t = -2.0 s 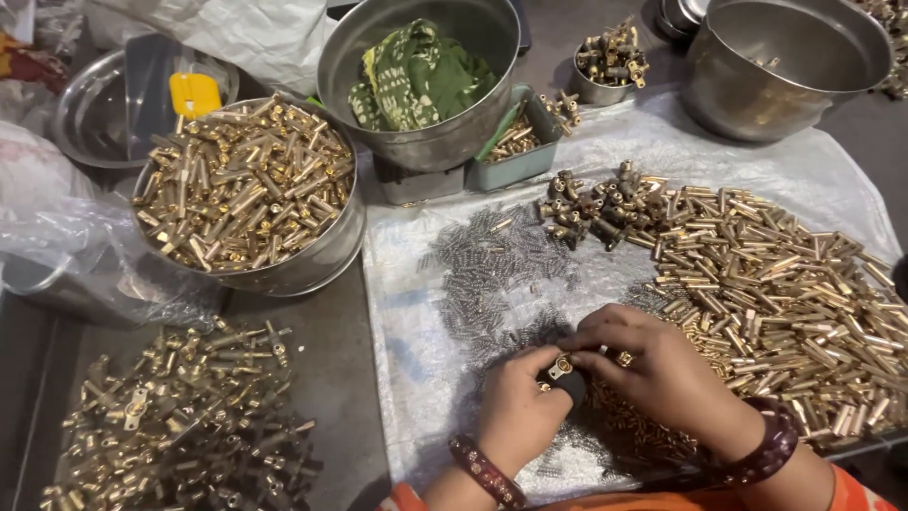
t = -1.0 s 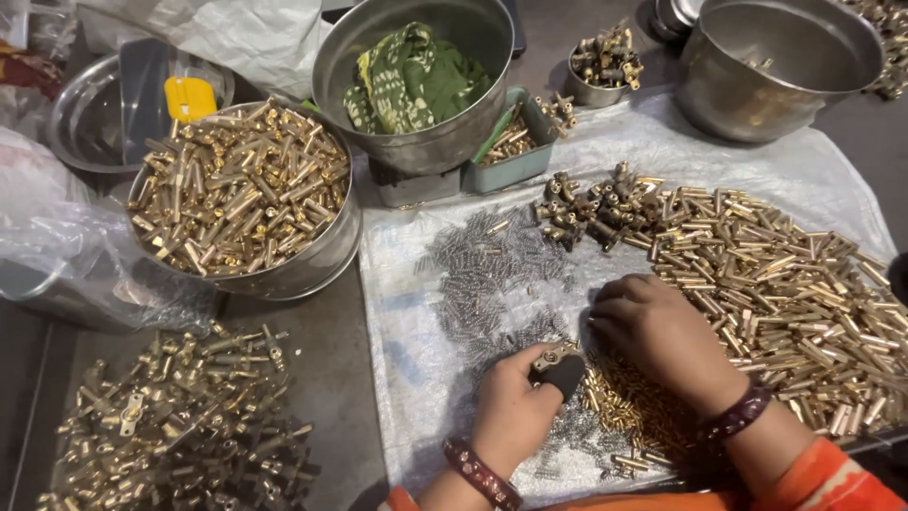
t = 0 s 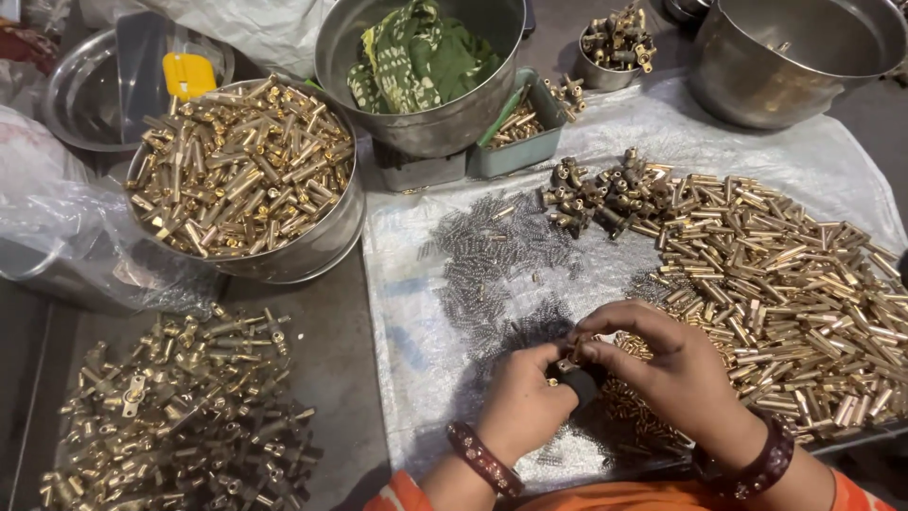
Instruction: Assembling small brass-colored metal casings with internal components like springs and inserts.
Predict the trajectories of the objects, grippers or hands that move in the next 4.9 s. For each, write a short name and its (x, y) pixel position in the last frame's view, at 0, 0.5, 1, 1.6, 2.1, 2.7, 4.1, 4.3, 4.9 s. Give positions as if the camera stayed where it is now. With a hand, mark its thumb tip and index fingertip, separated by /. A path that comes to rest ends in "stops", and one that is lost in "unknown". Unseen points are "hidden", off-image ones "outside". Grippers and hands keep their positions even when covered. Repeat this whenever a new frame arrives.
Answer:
brass flanged casing: (562, 368) (553, 409) (543, 391) (537, 401) (538, 402) hidden hidden hidden hidden
brass flanged casing: (575, 351) (570, 385) (557, 380) (542, 374) (541, 377) hidden hidden hidden hidden
left hand: (587, 376)/(582, 364) (574, 353)/(599, 365) (550, 346)/(566, 343) (540, 331)/(566, 362) (537, 339)/(558, 347) (592, 390)/(590, 388) (576, 367)/(570, 320) (573, 366)/(568, 322) (569, 375)/(564, 319)
right hand: (597, 352)/(586, 330) (601, 368)/(589, 328) (611, 350)/(592, 328) (615, 337)/(611, 315) (567, 368)/(567, 348) (659, 225)/(668, 209) (584, 330)/(578, 314) (583, 336)/(585, 318) (582, 345)/(590, 320)

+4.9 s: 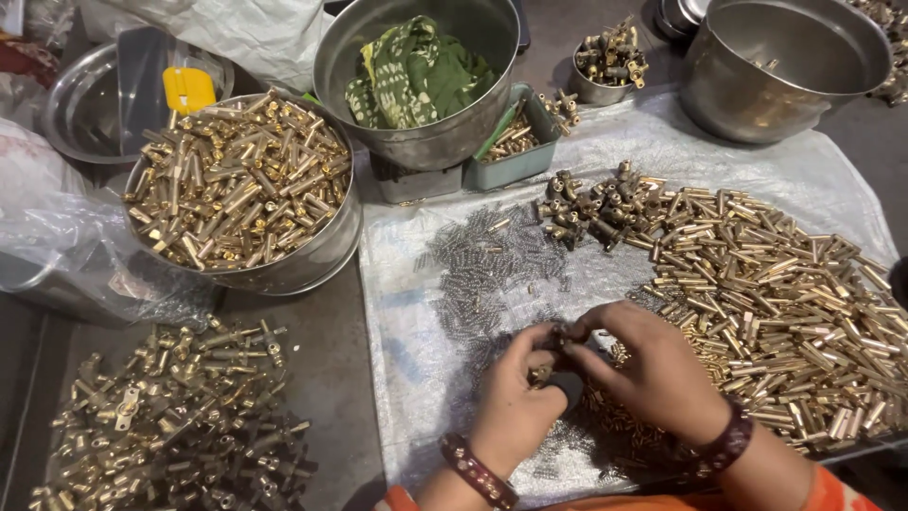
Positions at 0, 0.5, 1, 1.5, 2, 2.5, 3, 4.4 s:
brass flanged casing: (559, 335) (551, 350) (561, 349) (568, 365) (559, 375) (546, 383) (532, 391) (545, 387)
left hand: (564, 385)/(559, 328) (566, 372)/(576, 353) (562, 375)/(583, 346) (580, 382)/(575, 360) (584, 388)/(589, 372) (563, 367)/(574, 368) (513, 324)/(551, 366) (539, 344)/(555, 347)
right hand: (577, 355)/(585, 330) (644, 268)/(646, 248) (642, 286)/(637, 266) (600, 335)/(588, 307) (587, 365)/(585, 338) (591, 371)/(579, 322) (587, 331)/(592, 317) (571, 374)/(574, 359)

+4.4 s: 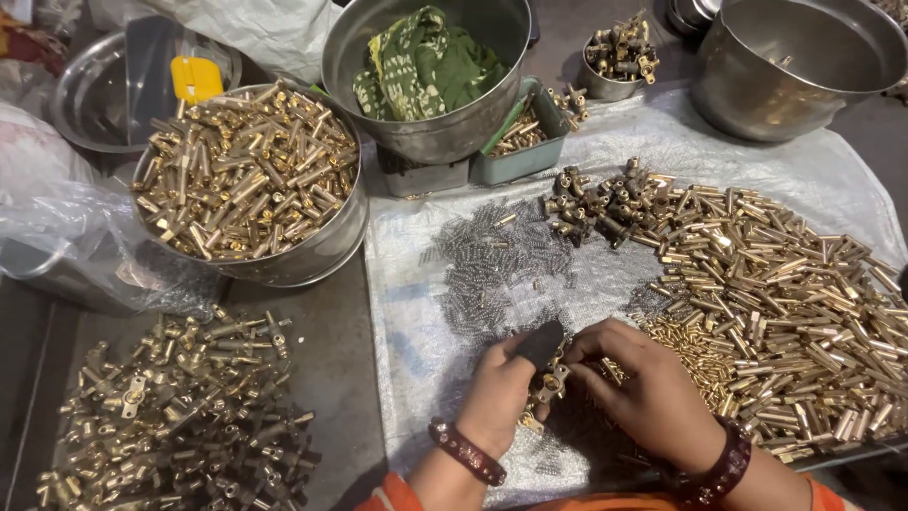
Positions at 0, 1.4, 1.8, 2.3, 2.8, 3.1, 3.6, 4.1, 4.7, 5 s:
pile of brass flanged casings: (603, 203) (603, 203) (603, 203) (616, 208) (603, 215) (583, 222) stops
left hand: (545, 340)/(562, 343) (473, 410)/(478, 354) (463, 394)/(467, 360) (393, 375)/(407, 322) (562, 267)/(587, 260) (604, 342)/(627, 338) (589, 376)/(605, 361) (583, 360)/(580, 330) stops
right hand: (577, 371)/(580, 356) (673, 367)/(668, 352) (677, 366)/(676, 352) (672, 194)/(675, 177) (644, 182)/(639, 177) (678, 209)/(666, 196) (651, 308)/(644, 283) (603, 344)/(588, 316) (595, 352)/(592, 333) (622, 330)/(612, 316)

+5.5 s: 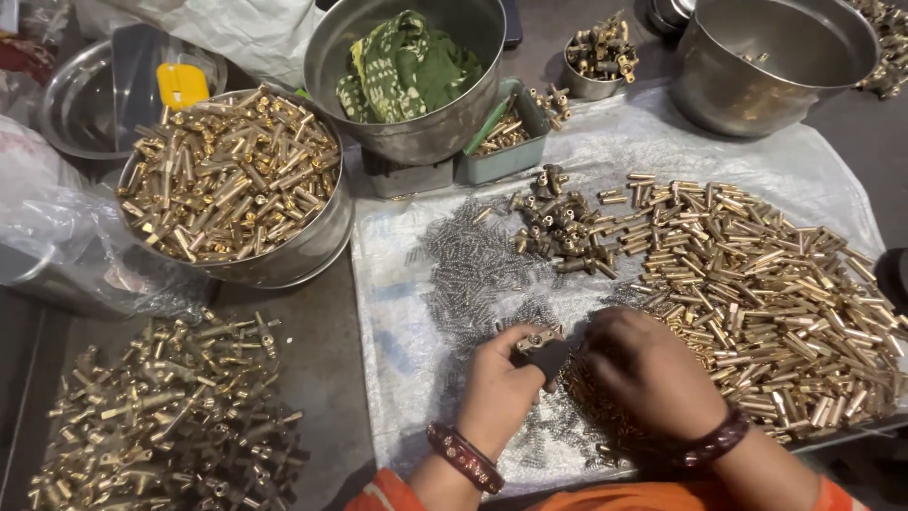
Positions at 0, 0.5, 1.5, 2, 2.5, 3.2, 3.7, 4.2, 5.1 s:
brass flanged casing: (539, 338) (567, 368) (535, 370) (529, 375) hidden hidden hidden hidden hidden
left hand: (553, 358)/(564, 337) (582, 390)/(586, 372) (529, 338)/(550, 363) (518, 324)/(545, 355) (532, 344)/(549, 362) (551, 351)/(567, 349) (545, 358)/(551, 329) (553, 351)/(565, 344) (351, 404)/(356, 315)
right hand: (592, 369)/(596, 344) (598, 346)/(582, 337) (572, 334)/(571, 315) (568, 352)/(568, 333) (557, 369)/(559, 356) (612, 261)/(610, 241) (545, 307)/(540, 281) (575, 314)/(565, 286) (607, 307)/(596, 288)

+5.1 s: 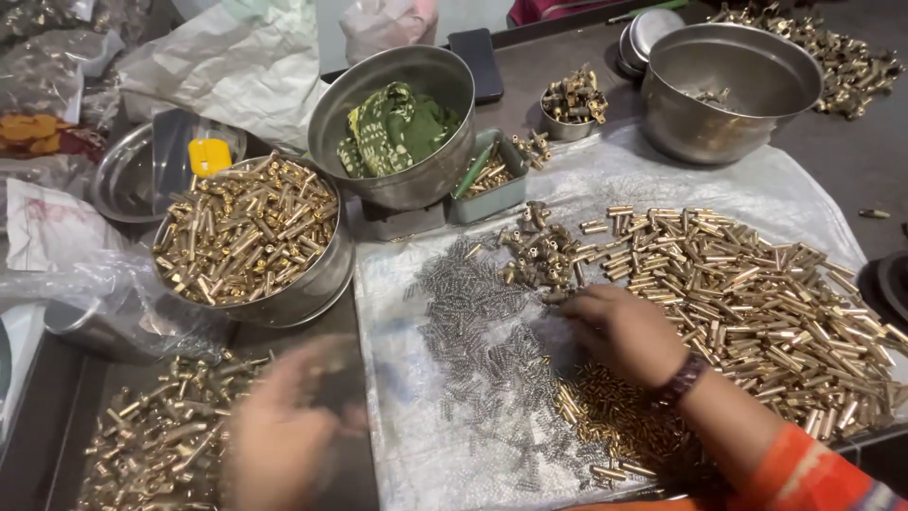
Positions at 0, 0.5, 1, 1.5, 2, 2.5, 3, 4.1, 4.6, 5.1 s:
brass flanged casing: hidden (572, 416) (527, 369) (530, 377) (533, 381) (531, 378) hidden (512, 392) (508, 391) hidden
left hand: (335, 422)/(340, 342) (574, 439)/(577, 416) (534, 395)/(539, 364) (546, 397)/(544, 374) (536, 409)/(559, 380) (542, 398)/(547, 383) (547, 393)/(558, 385) (516, 353)/(529, 375) (495, 353)/(516, 371) (500, 361)/(516, 368)
right hand: (573, 325)/(562, 308) (549, 344)/(549, 333) (555, 370)/(545, 353) (555, 339)/(543, 315) (588, 293)/(586, 278) (552, 361)/(539, 348) (550, 377)/(531, 351) (568, 354)/(569, 337) (520, 375)/(517, 359) (521, 382)/(521, 360)

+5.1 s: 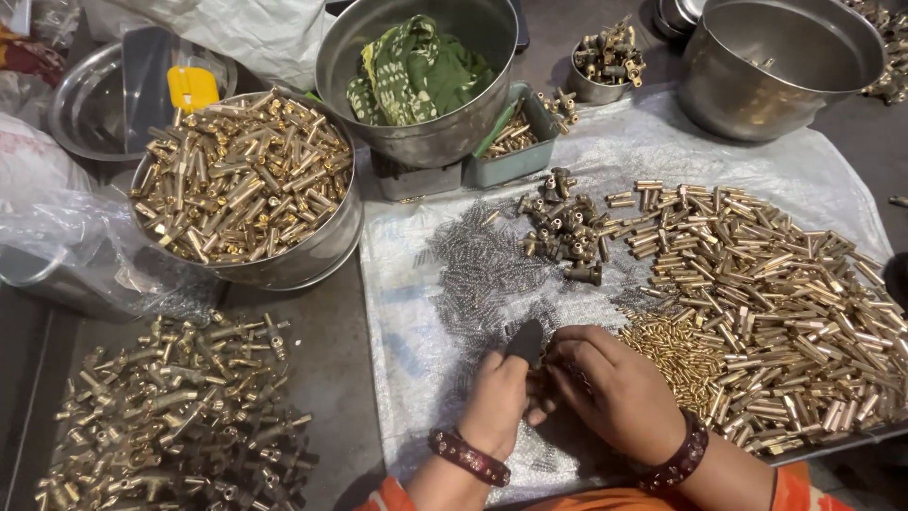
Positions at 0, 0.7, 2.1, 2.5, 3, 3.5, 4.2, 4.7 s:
dark brass flanged casing: (583, 273) (586, 274) (548, 371) (550, 362) (547, 363) (558, 374) (545, 380) (534, 366)
left hand: (525, 348)/(541, 356) (543, 351)/(554, 377) (566, 390)/(574, 369) (559, 387)/(580, 358) (556, 387)/(569, 372) (569, 397)/(583, 376) (548, 343)/(564, 370) (523, 327)/(552, 372)
right hand: (557, 375)/(558, 351) (602, 282)/(613, 261) (567, 373)/(559, 361) (606, 263)/(618, 247) (584, 354)/(572, 335) (585, 356)/(572, 341) (610, 360)/(595, 342) (587, 359)/(575, 337)

